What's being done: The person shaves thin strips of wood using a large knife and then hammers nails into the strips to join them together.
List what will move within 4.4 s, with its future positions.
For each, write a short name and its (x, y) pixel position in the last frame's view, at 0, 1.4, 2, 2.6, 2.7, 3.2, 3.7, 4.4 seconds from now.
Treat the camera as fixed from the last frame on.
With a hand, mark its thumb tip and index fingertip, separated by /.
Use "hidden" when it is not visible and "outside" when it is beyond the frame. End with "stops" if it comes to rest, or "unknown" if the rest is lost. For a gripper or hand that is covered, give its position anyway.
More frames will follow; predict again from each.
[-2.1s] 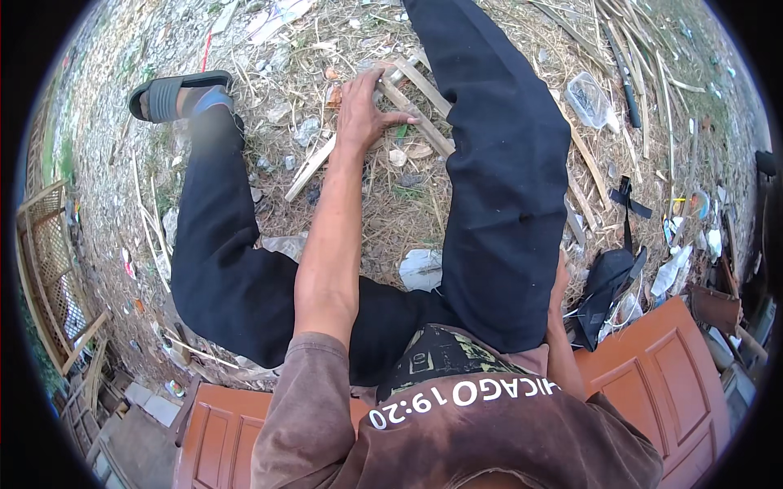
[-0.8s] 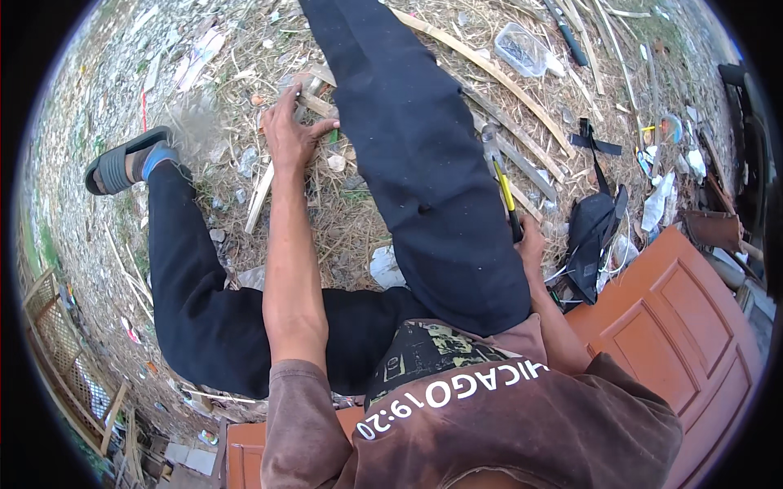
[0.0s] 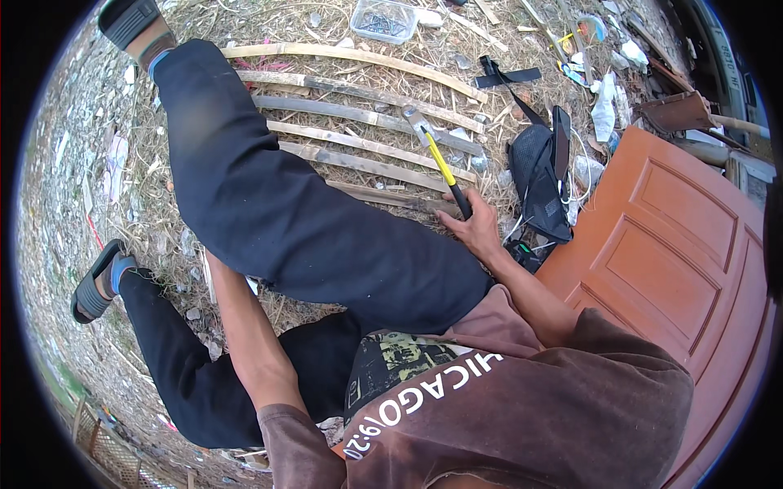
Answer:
hammer with yellow and black handle: (442, 163) (470, 105) (469, 115) (525, 72) (535, 67) (484, 81) (477, 35) (487, 46)
small gray stone: (478, 163) hidden (480, 163) (515, 134) (534, 117) hidden hidden hidden
left hand: (230, 188)/(210, 161) (220, 179)/(206, 166) (219, 192)/(213, 176) (217, 193)/(213, 176) (217, 191)/(213, 174) (214, 189)/(207, 173) stops
right hand: (440, 213)/(457, 201) (472, 156)/(484, 146) (476, 167)/(494, 156) (518, 138)/(532, 130) (537, 123)/(552, 116) (507, 116)/(517, 113) (486, 72)/(495, 57) (464, 120)/(466, 102)

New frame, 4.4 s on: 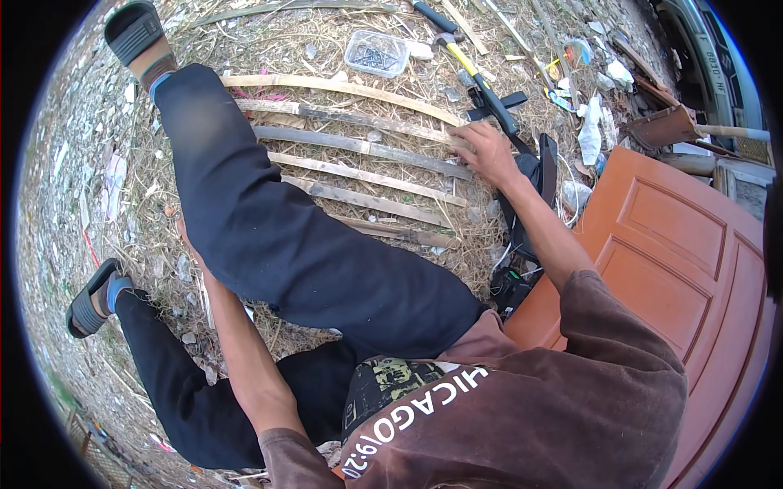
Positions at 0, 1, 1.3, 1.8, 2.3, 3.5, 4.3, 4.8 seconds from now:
gray-beige bamboo strip: (361, 199) (361, 199) (361, 199) (361, 199) (361, 199) (367, 190) (377, 201) (377, 201)
right hand: (454, 150)/(456, 133) (447, 164)/(449, 149) (446, 163)/(449, 148) (443, 206)/(441, 190) (446, 188)/(448, 177) (447, 214)/(448, 191) (461, 246)/(463, 218) (462, 228)/(468, 214)

